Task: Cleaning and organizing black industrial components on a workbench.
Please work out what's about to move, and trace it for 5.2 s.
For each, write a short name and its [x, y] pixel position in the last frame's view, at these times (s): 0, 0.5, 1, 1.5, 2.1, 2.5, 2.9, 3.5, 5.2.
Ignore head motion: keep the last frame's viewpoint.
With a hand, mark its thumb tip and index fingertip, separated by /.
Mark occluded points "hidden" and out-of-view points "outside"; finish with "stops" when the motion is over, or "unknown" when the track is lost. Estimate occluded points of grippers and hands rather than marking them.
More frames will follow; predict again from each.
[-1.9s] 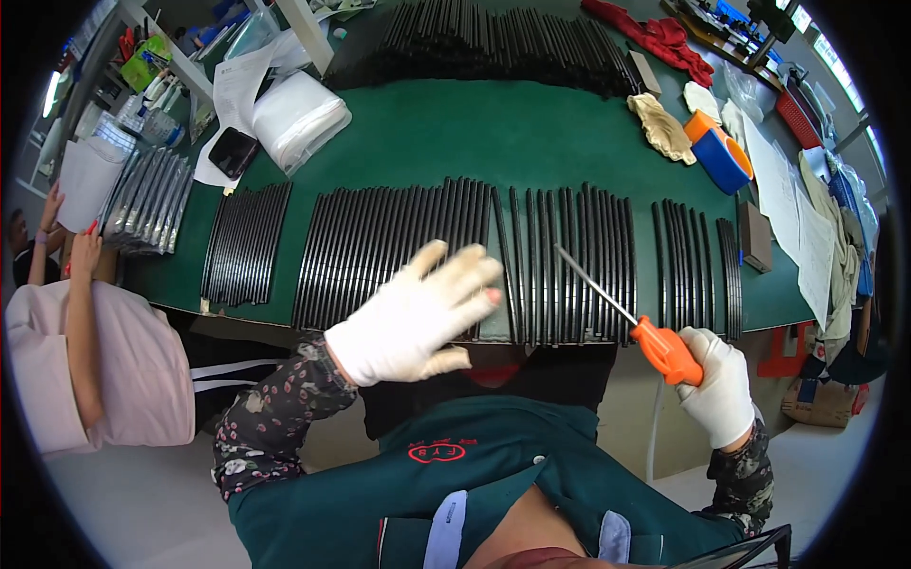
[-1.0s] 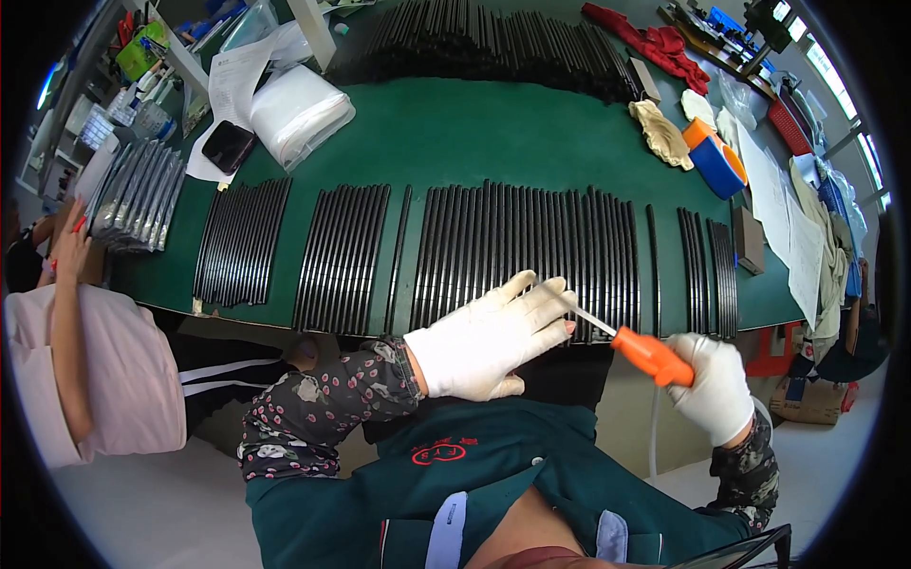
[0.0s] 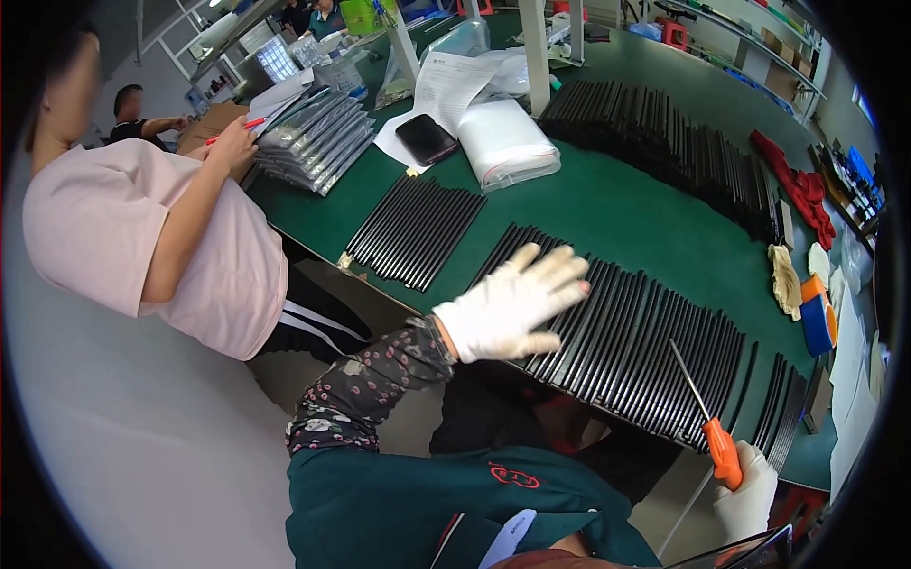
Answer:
orange air blow gun: [723, 452] [705, 450] [697, 438] [695, 417] [697, 428] [659, 423] [658, 381] [639, 350] [616, 381]
left hand: [552, 350]/[586, 291] [559, 415]/[602, 360] [552, 430]/[605, 398] [553, 428]/[606, 398] [541, 402]/[586, 350] [520, 383]/[547, 315] [516, 385]/[558, 349] unknown
right hand: [729, 485]/[737, 454] [706, 479]/[716, 452] [709, 462]/[718, 443] [710, 444]/[718, 429] [702, 461]/[712, 425] [684, 444]/[694, 419] [677, 404]/[690, 391] [653, 380]/[665, 369] [628, 416]/[638, 398]

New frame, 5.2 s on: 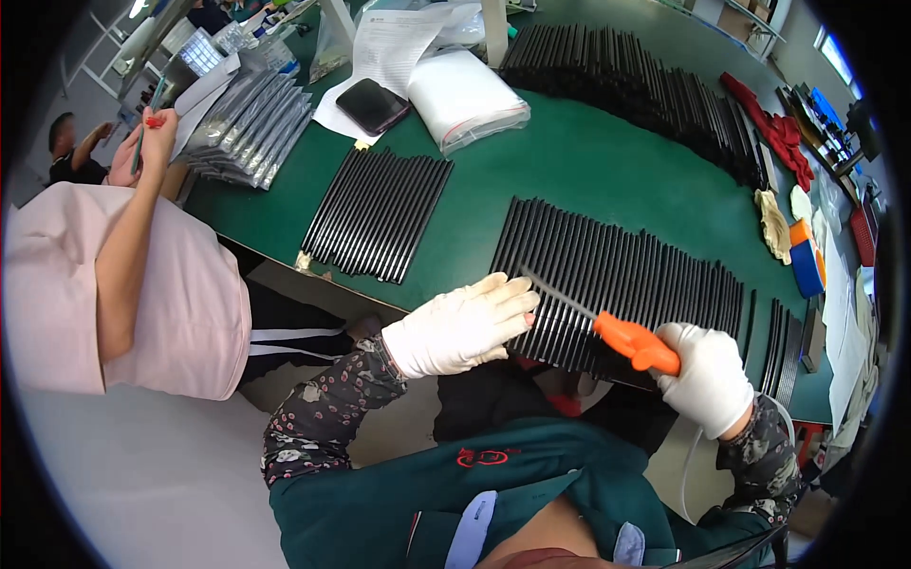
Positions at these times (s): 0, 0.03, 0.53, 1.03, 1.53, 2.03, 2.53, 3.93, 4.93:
orange air blow gun: [635, 343] [631, 352] [671, 357] [646, 401] [648, 421] [678, 440] [666, 449] [693, 455] [701, 471]
long row of black rods: [615, 292] [615, 294] [610, 297] [609, 297] [610, 305] [621, 308] [626, 309] [624, 308] [638, 317]
left hand: [496, 359]/[530, 321] [497, 361]/[531, 323] [490, 344]/[521, 308] [527, 279]/[553, 244] [526, 279]/[551, 240] [561, 311]/[593, 268] [554, 307]/[590, 266] [629, 262]/[649, 229] [657, 296]/[689, 260]
right hand: [653, 375]/[659, 356] [652, 376]/[659, 358] [683, 385]/[685, 357] [666, 420]/[670, 398] [675, 435]/[675, 407] [687, 459]/[692, 436] [687, 460]/[689, 436] [703, 471]/[709, 447] [707, 486]/[713, 464]

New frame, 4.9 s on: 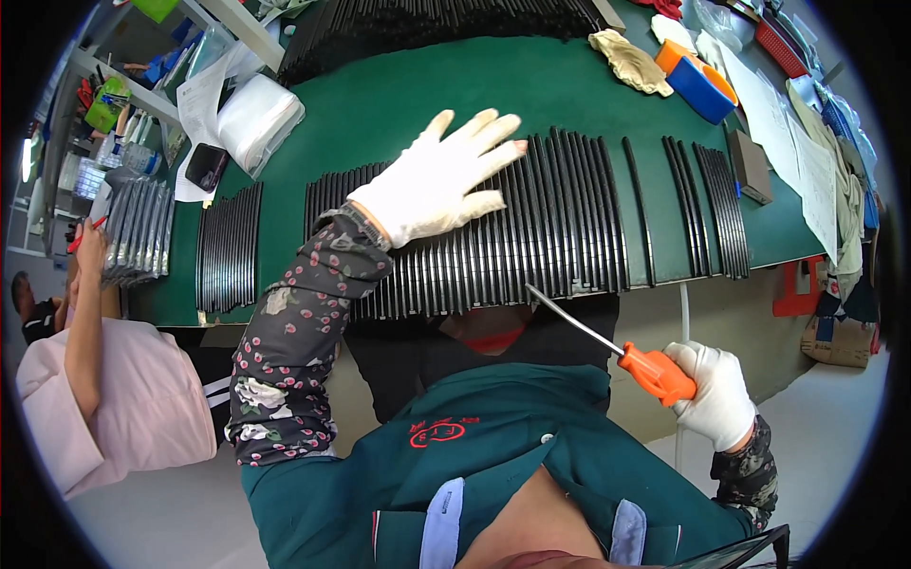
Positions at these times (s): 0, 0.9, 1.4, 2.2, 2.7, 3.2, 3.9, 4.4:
orange air blow gun: [656, 374] [666, 372] [684, 371] [681, 381] [693, 376] [751, 366] [716, 369] [687, 393]
long row of black rods: [470, 232] [467, 228] [476, 225] [476, 222] [481, 216] [472, 217] [521, 217] [521, 215]
small bunch of black rods: [709, 208] [709, 208] [709, 208] [709, 208] [709, 208] [692, 196] [655, 228] hidden
left hand: [495, 200]/[516, 144] [545, 208]/[571, 165] [577, 225]/[607, 181] [571, 212]/[602, 178] [587, 216]/[620, 176] [705, 251]/[724, 224] [654, 219]/[671, 192] unknown
right hand: [673, 388]/[669, 362] [676, 396]/[673, 374] [695, 388]/[694, 364] [694, 397]/[693, 378] [694, 386]/[693, 365] [714, 374]/[723, 346] [700, 379]/[704, 356] [687, 407]/[689, 391]

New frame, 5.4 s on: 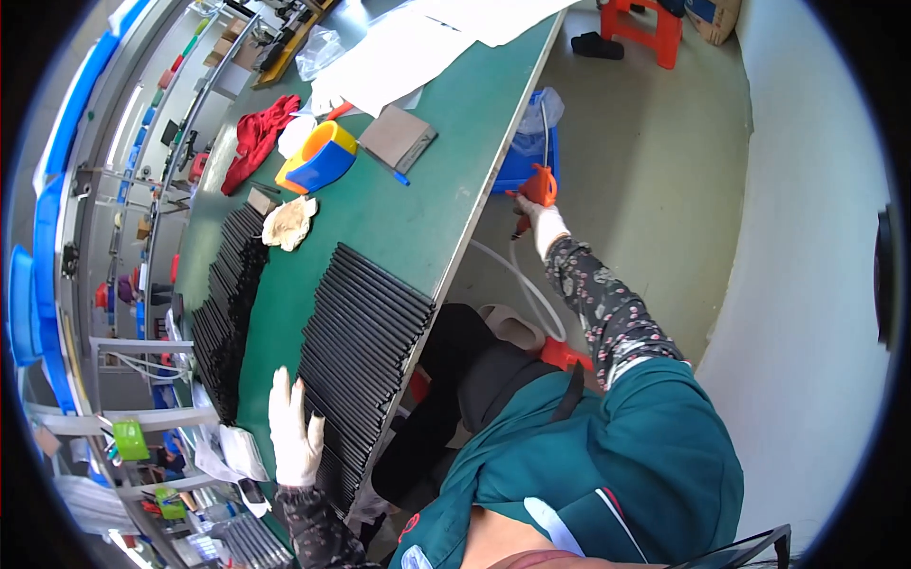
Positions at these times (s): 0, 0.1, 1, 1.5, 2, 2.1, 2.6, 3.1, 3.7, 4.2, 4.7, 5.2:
orange air blow gun: [538, 189] [529, 190] [456, 217] hidden hidden hidden hidden hidden hidden hidden hidden hidden
long row of black rods: [356, 356] [356, 356] [356, 356] [356, 356] [356, 356] [356, 356] [356, 356] [355, 379] stops
left hand: [321, 415]/[295, 382] [316, 428]/[291, 397] [316, 468]/[291, 442] [330, 491]/[303, 468] [321, 516]/[301, 501] [319, 519]/[300, 505] [318, 504]/[303, 487] [310, 494]/[299, 475] stops
right hand: [515, 194]/[517, 195] [505, 195]/[505, 195] [434, 231]/[430, 231] [443, 245]/[442, 232] [487, 227]/[482, 220] [501, 220]/[496, 210] [508, 156]/[500, 144] [429, 289]/[406, 249] [437, 267]/[408, 240] [440, 288]/[405, 255] [430, 317]/[405, 277] [436, 334]/[408, 286]

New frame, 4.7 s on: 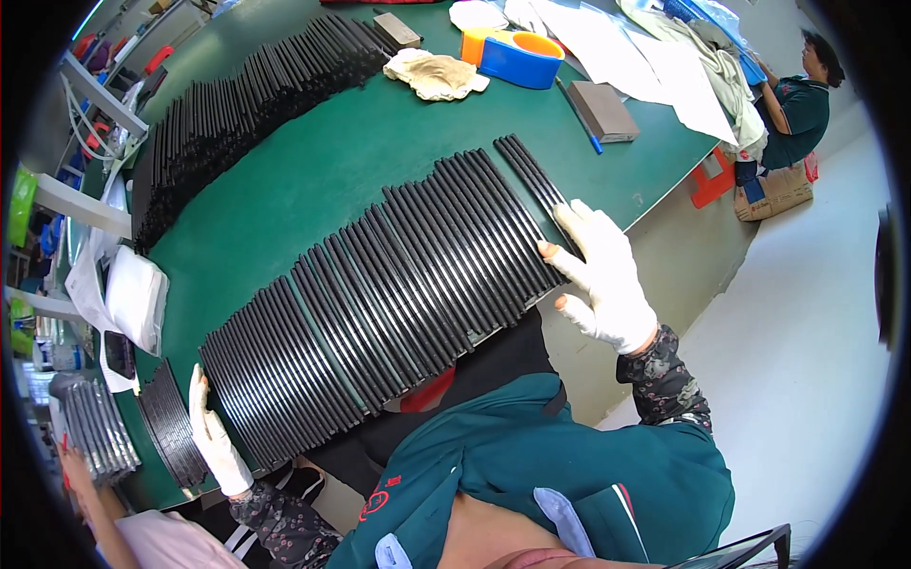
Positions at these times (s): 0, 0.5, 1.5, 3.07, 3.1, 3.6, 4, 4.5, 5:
long row of black rods: [384, 304] [383, 302] [378, 306] [369, 318] [369, 318] [368, 317] [362, 321] [351, 328] [346, 329]
right hand: [549, 301]/[548, 244] [541, 321]/[541, 254] [523, 348]/[514, 278] [485, 377]/[466, 306] [482, 381]/[462, 309] [464, 392]/[443, 323] [454, 403]/[427, 333] [445, 403]/[419, 333] [425, 419]/[393, 356]

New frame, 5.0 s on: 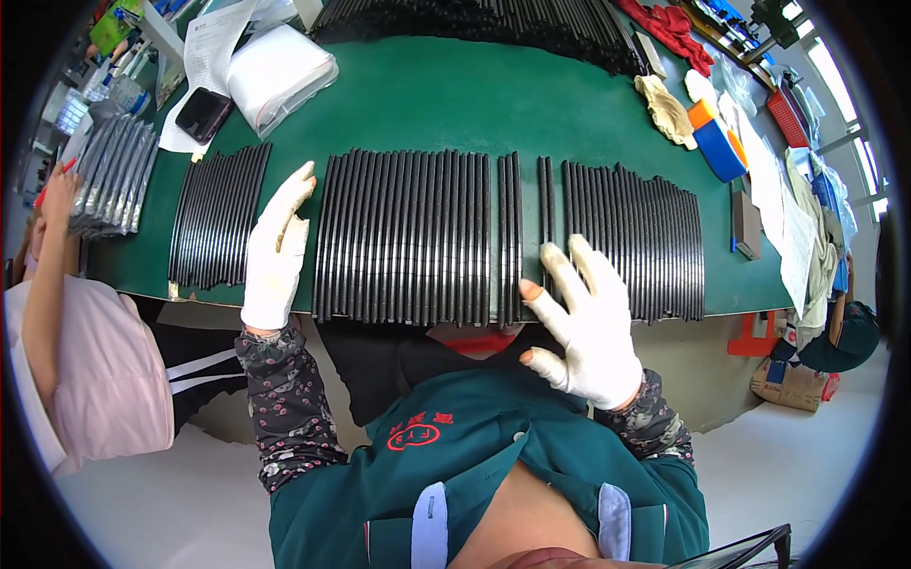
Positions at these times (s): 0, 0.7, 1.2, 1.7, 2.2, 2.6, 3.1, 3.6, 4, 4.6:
long row of black rods: [505, 239] [485, 240] [484, 238] [482, 236] [476, 237] [468, 234] [467, 237] [461, 238] [460, 237] [470, 236]
left hand: [298, 218]/[307, 176] [310, 216]/[315, 178] [317, 217]/[317, 179] [324, 217]/[316, 176] [320, 217]/[320, 177] [325, 218]/[323, 175] [327, 219]/[323, 176] [329, 218]/[324, 175] [334, 221]/[325, 182] [323, 213]/[317, 172]
right hand: [516, 360]/[532, 289] [500, 355]/[513, 282] [481, 361]/[481, 285] [463, 364]/[458, 288] [445, 360]/[440, 289] [425, 358]/[423, 280] [433, 350]/[431, 279] [419, 356]/[411, 286] [405, 358]/[396, 283] [399, 356]/[408, 281]

